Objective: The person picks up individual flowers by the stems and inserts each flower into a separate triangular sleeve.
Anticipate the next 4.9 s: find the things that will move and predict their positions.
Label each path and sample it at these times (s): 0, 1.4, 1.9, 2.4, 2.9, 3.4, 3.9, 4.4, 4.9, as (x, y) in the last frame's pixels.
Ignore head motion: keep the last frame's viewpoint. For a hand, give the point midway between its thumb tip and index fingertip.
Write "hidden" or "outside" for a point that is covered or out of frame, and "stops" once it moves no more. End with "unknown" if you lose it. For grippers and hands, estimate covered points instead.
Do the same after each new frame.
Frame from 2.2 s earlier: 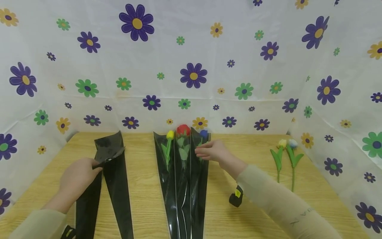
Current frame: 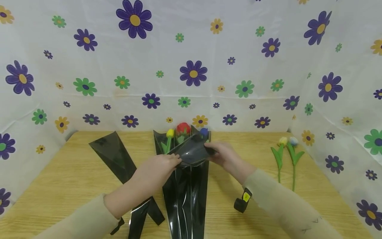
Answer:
black triangular flower sleeve: (149, 195) (145, 165) (149, 176) (149, 175) (143, 177) (142, 175) (147, 170) (145, 174) (133, 184)
left hand: (173, 162) (194, 155) (198, 161) (197, 162) (195, 159) (193, 157) (194, 159) (193, 160) (189, 161)
right hand: (198, 144) (198, 157) (196, 161) (196, 163) (199, 163) (203, 163) (206, 166) (209, 165) (231, 159)

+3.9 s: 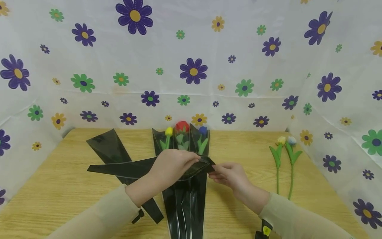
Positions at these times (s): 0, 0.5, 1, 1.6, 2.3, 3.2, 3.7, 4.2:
black triangular flower sleeve: (146, 168) (144, 172) (132, 183) (124, 185) (124, 185) (116, 188) (110, 189) (119, 188)
pale yellow tulip: (278, 164) (278, 164) (278, 164) (278, 164) (278, 164) (279, 164) (278, 162) (275, 139)
right hand: (205, 164) (208, 164) (230, 158) (268, 158) (266, 165) (266, 167) (265, 162) (256, 142)

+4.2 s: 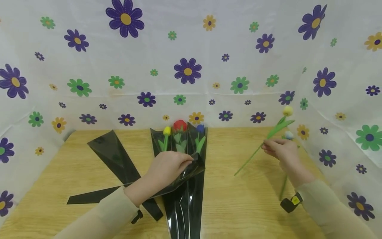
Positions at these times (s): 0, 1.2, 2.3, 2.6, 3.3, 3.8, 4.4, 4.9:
black triangular flower sleeve: (118, 189) (134, 187) (147, 173) (147, 172) (147, 170) (148, 174) (152, 173) (153, 174)
pale yellow tulip: (270, 136) (235, 142) (219, 153) (222, 155) (222, 162) (216, 164) (207, 165) (204, 169)
left hand: (186, 160) (194, 159) (193, 151) (191, 147) (191, 151) (194, 157) (198, 156) (200, 157)
right hand: (252, 139) (217, 146) (203, 159) (215, 154) (236, 149) (230, 149) (218, 151) (208, 158)

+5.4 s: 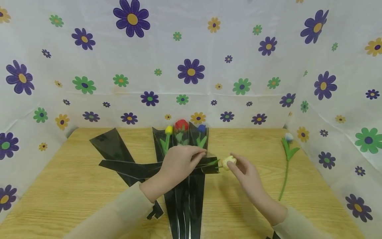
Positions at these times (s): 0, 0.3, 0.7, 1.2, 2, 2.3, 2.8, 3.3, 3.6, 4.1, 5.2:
black triangular flower sleeve: (153, 170) (153, 169) (155, 168) (159, 167) (160, 166) (165, 168) (164, 169) (187, 169) (188, 170) (204, 173) (217, 168)
pale yellow tulip: (204, 166) (204, 166) (206, 167) (209, 167) (211, 161) (217, 163) (219, 174) (203, 169) (209, 166) (226, 164) (229, 149)
left hand: (199, 151) (200, 152) (202, 155) (206, 156) (207, 149) (213, 151) (212, 155) (177, 152) (173, 169) (195, 173) (201, 176)
right hand: (220, 155) (225, 161) (217, 167) (207, 169) (218, 164) (200, 166) (199, 166) (206, 165) (216, 162) (208, 170) (220, 150)

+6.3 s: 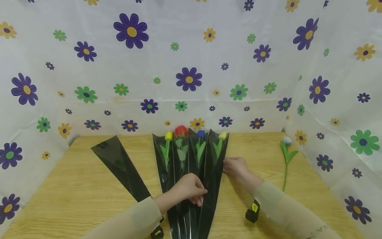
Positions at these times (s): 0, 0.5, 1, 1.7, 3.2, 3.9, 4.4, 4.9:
black triangular flower sleeve: (213, 178) (213, 179) (211, 180) (211, 189) stops
black triangular flower sleeve: (126, 173) (126, 173) (126, 173) (126, 173) (134, 179) (127, 186) (129, 190) (124, 182)
left hand: (200, 190) (199, 192) (196, 188) (169, 161) (132, 169) (128, 168) (130, 173) (127, 155)
right hand: (217, 158) (216, 159) (219, 160) (215, 152) (163, 158) (162, 165) (162, 166) (161, 162)

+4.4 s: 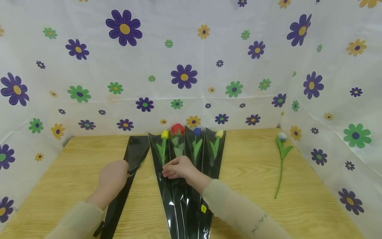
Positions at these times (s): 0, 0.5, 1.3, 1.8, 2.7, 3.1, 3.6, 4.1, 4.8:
black triangular flower sleeve: (124, 189) (119, 180) (157, 169) (157, 162) (171, 180) (151, 178) (149, 182) (148, 182) (144, 182)
left hand: (127, 173) (122, 155) (150, 163) (149, 161) (178, 159) (193, 162) (192, 161) (192, 160) (190, 158)
right hand: (159, 165) (158, 161) (180, 142) (196, 142) (200, 163) (198, 166) (198, 157) (200, 160) (205, 166)

